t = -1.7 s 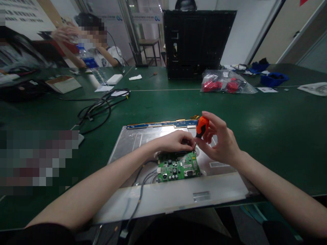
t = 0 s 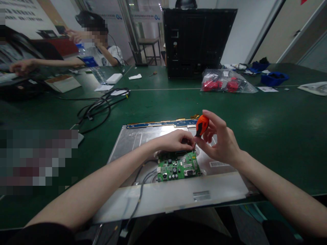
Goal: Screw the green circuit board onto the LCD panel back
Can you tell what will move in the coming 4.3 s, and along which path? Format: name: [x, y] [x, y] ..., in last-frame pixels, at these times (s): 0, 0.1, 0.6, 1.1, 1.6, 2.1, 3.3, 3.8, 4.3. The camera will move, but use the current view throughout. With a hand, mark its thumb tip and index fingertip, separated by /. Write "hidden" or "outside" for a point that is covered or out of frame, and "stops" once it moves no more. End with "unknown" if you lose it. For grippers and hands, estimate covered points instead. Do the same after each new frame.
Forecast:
orange and black screwdriver: [201, 128] [203, 128] [204, 128] [204, 127] [205, 128] [204, 128] [207, 127] [207, 128] [210, 128]
right hand: [197, 137]/[200, 112] [199, 137]/[203, 110] [196, 136]/[204, 108] [198, 136]/[204, 105] [201, 137]/[205, 107] [197, 136]/[205, 106] [199, 136]/[206, 103] [200, 136]/[209, 101] [201, 137]/[208, 98]

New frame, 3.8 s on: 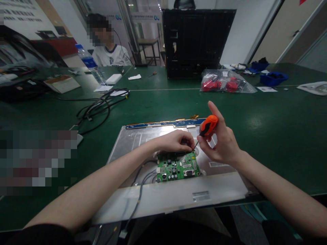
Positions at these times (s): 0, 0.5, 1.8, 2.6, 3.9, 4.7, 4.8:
right hand: [200, 137]/[208, 102] [200, 137]/[207, 98] [196, 134]/[201, 110] [198, 135]/[205, 102] [200, 135]/[205, 105] stops

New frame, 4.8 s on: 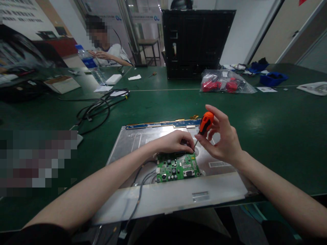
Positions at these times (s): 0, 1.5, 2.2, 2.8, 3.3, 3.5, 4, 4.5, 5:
right hand: [198, 136]/[204, 106] [198, 134]/[205, 103] [198, 134]/[208, 101] [199, 135]/[205, 108] [199, 135]/[206, 103] stops

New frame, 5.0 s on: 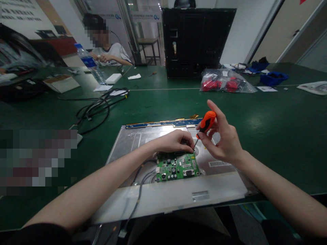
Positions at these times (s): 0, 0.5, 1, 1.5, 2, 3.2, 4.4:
orange and black screwdriver: [206, 125] [206, 125] [207, 124] [214, 123] [213, 122] [211, 124] [210, 126]
left hand: [193, 153]/[192, 152] [192, 153]/[192, 152] [192, 153]/[192, 152] [190, 142]/[192, 144] [170, 123]/[169, 123] [158, 160]/[160, 165] [195, 170]/[199, 176]
right hand: [199, 135]/[207, 101] [200, 133]/[207, 103] [200, 134]/[208, 103] [204, 130]/[220, 100] [204, 130]/[218, 101] [204, 130]/[213, 103] [203, 132]/[210, 107]

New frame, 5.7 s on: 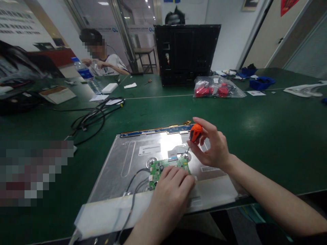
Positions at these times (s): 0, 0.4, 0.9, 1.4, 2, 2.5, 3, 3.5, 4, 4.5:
orange and black screwdriver: [195, 135] [195, 135] [195, 135] [193, 137] [192, 138] [193, 137] [193, 138] [195, 137] [198, 137] [203, 139]
right hand: [190, 141]/[191, 120] [190, 141]/[191, 120] [190, 141]/[190, 121] [189, 143]/[189, 123] [188, 143]/[186, 124] [189, 143]/[188, 123] [189, 144]/[188, 123] [190, 144]/[190, 121] [193, 144]/[194, 121] [194, 147]/[200, 120]

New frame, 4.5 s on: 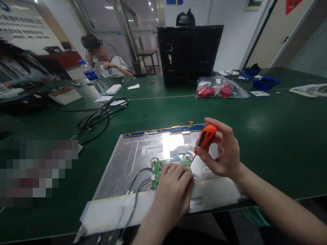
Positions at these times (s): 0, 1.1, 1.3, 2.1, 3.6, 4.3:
orange and black screwdriver: [205, 139] [201, 155] stops
right hand: [196, 147]/[202, 120] [197, 163]/[201, 139] [196, 164]/[197, 140] [195, 164]/[195, 141] [194, 164]/[199, 142] [194, 163]/[197, 140]

